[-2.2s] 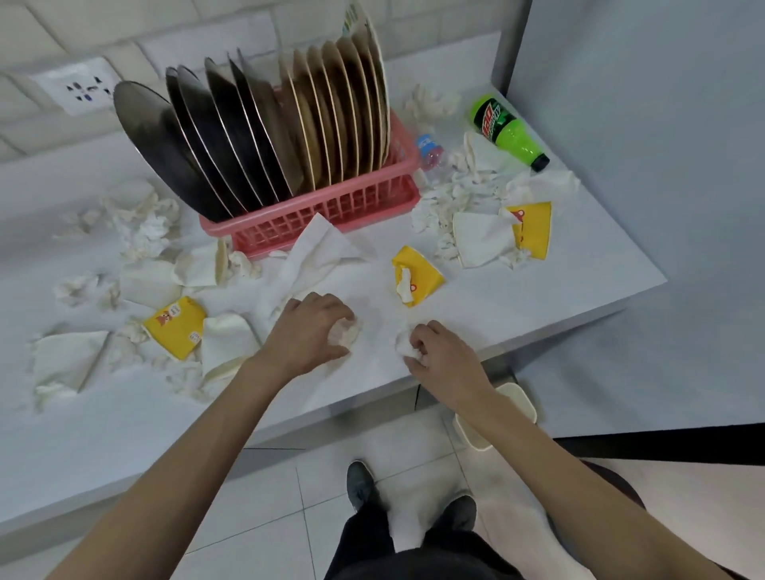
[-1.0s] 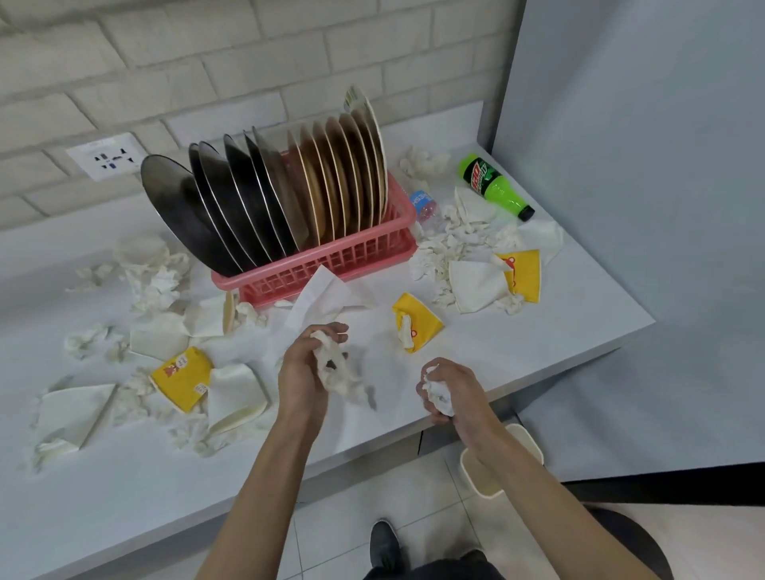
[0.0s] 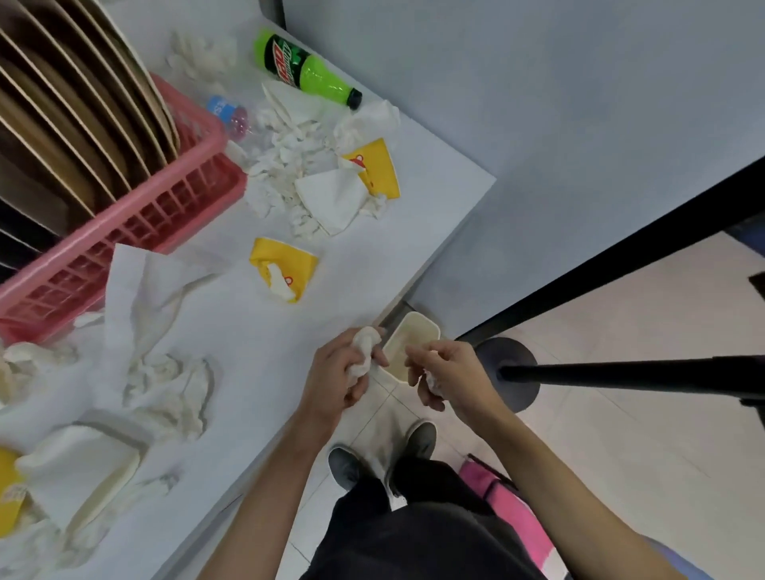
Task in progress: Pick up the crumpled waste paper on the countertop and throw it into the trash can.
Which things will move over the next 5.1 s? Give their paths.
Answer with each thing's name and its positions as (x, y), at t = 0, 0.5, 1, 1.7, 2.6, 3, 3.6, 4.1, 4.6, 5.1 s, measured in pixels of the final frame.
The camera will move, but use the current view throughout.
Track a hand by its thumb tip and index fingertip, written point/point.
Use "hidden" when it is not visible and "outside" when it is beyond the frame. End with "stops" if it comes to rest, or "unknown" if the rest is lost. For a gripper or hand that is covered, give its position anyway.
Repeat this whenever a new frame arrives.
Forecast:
crumpled white tissue: (363, 350) (430, 359) (437, 350) (409, 360) hidden hidden hidden hidden hidden hidden
small white tissue wad: (430, 381) hidden hidden (441, 339) (408, 347) (419, 345) (419, 345) hidden hidden hidden
crumpled white tissue piece: (182, 398) (182, 398) (182, 398) (182, 398) (182, 398) (182, 398) (182, 398) (182, 398) (182, 398) (203, 405)
twisted white tissue strip: (114, 512) (114, 512) (114, 512) (114, 512) (114, 512) (114, 512) (114, 512) (114, 512) (114, 512) (92, 530)
left hand: (357, 354)/(384, 334) (433, 333)/(439, 351) (445, 326)/(446, 344) (411, 357)/(417, 356) (404, 363)/(408, 362) (404, 362)/(413, 361) (422, 379)/(440, 376) (345, 436)/(366, 436) (184, 514)/(197, 496) (181, 484)/(148, 483)
right hand: (407, 347)/(409, 371) (470, 335)/(495, 364) (466, 330)/(477, 357) (427, 342)/(428, 342) (410, 335)/(410, 328) (423, 339)/(420, 343) (454, 367)/(451, 372) (366, 386)/(368, 401) (234, 438)/(226, 412) (198, 422)/(199, 400)

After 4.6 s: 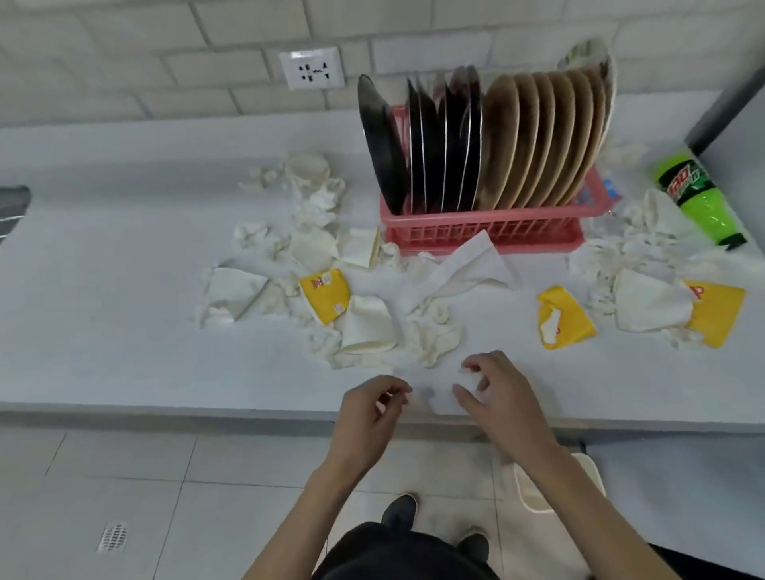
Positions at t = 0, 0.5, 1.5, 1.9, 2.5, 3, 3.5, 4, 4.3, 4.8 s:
crumpled white tissue piece: (434, 340) (438, 354) (450, 374) (431, 375) (430, 383) (424, 386) (445, 374) (458, 379) (460, 383) (440, 386)
twisted white tissue strip: (349, 359) (353, 360) (309, 380) (288, 378) (283, 385) (301, 391) (346, 375) (357, 397) (349, 404) (351, 359)
left hand: (395, 399)/(413, 396) (396, 383)/(382, 364) (309, 385)/(319, 368) (273, 364)/(272, 373) (257, 382)/(279, 367) (284, 362)/(276, 362) (298, 331)/(315, 337) (327, 397)/(351, 383) (324, 397)/(345, 399) (338, 381)/(336, 357)
right hand: (453, 389)/(461, 370) (431, 360)/(441, 349) (422, 371)/(450, 396) (408, 365)/(420, 392) (408, 372)/(435, 399) (396, 378)/(429, 398) (415, 368)/(426, 397) (432, 369)/(438, 397) (436, 371)/(441, 401) (411, 380)/(419, 397)

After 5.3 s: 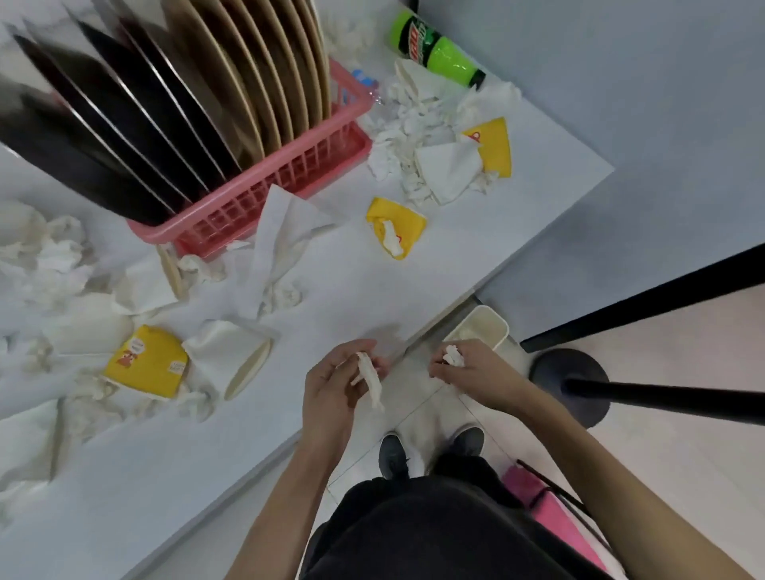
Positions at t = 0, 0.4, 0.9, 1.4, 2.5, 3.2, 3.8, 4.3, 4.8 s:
crumpled white tissue piece: (453, 356) (557, 393) hidden hidden hidden hidden hidden hidden hidden
twisted white tissue strip: (369, 377) (463, 338) hidden hidden hidden hidden hidden hidden hidden
left hand: (353, 362)/(377, 350) (472, 329)/(486, 308) (529, 324)/(536, 348) (507, 311)/(503, 335) (467, 346)/(473, 345) (481, 341)/(487, 341) (522, 348)/(527, 330) (473, 390)/(480, 353) (271, 450)/(284, 428)
right hand: (431, 369)/(436, 378) (536, 355)/(546, 388) (575, 340)/(592, 366) (526, 333)/(537, 351) (478, 319)/(480, 331) (504, 334)/(498, 333) (556, 346)/(548, 324) (516, 369)/(501, 336) (348, 411)/(331, 388)

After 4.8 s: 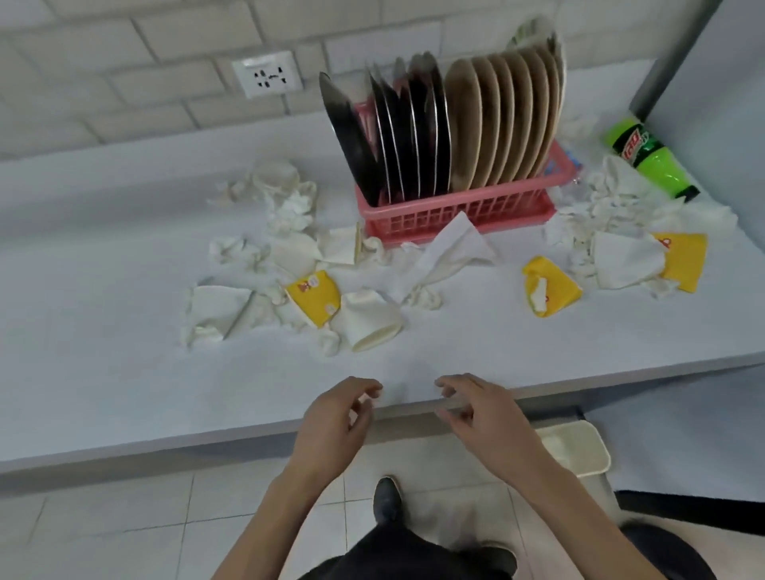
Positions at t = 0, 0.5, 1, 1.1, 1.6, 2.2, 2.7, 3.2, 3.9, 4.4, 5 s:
small crumpled tissue ball: (326, 343) (324, 344) (320, 356) (318, 353) (327, 359) (517, 411) (637, 467) (605, 451) (569, 458) hidden hidden
small crumpled tissue scrap: (427, 298) (427, 298) (436, 302) (432, 299) (434, 334) (595, 459) (713, 540) (644, 492) (590, 481) (585, 463) hidden
left hand: (364, 403)/(382, 393) (324, 362)/(329, 332) (324, 361)/(324, 355) (324, 359)/(326, 351) (339, 364)/(344, 346) (522, 414)/(535, 419) (641, 475)/(662, 478) (605, 453)/(615, 458) (568, 457)/(571, 459) (548, 451)/(557, 452) (566, 461)/(576, 461)
right hand: (438, 408)/(432, 383) (371, 373)/(370, 351) (429, 313)/(433, 291) (425, 311)/(431, 287) (428, 337)/(426, 330) (587, 454)/(582, 448) (704, 539)/(706, 522) (644, 490)/(640, 480) (589, 478)/(586, 474) (584, 466)/(581, 458) (606, 475)/(602, 465)

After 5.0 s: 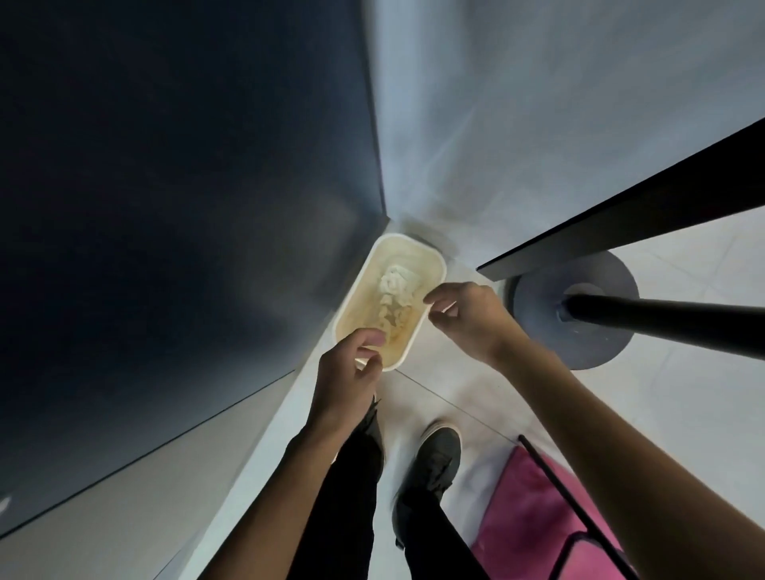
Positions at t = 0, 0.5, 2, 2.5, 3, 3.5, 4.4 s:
left hand: (373, 356)/(386, 342) outside unknown
right hand: (435, 315)/(423, 304) outside unknown

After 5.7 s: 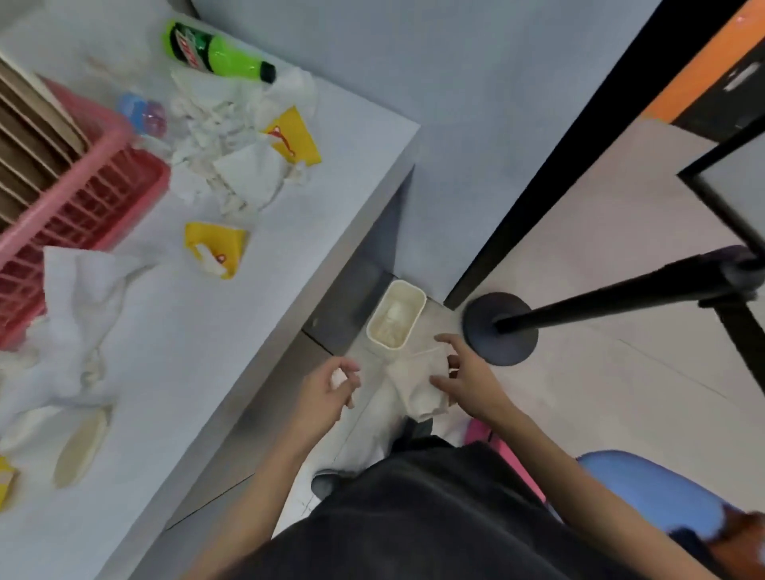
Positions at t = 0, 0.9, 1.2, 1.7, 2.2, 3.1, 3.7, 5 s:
flattened white paper cup: (418, 380) (432, 349) (429, 360) (420, 344) (401, 319) stops
narrow twisted tissue scrap: (341, 379) (380, 320) (386, 319) hidden hidden hidden hidden hidden
left hand: (355, 380)/(360, 378) (383, 329)/(385, 326) (388, 329)/(390, 329) (386, 326)/(382, 322) (374, 338)/(360, 332) (380, 338)/(380, 335) (402, 330)/(408, 329) outside
right hand: (432, 381)/(432, 344) (450, 327)/(447, 318) (443, 342)/(441, 338) (433, 332)/(431, 332) (416, 312)/(413, 313) (426, 315)/(416, 316) (437, 327)/(427, 328) (135, 553)/(119, 574)

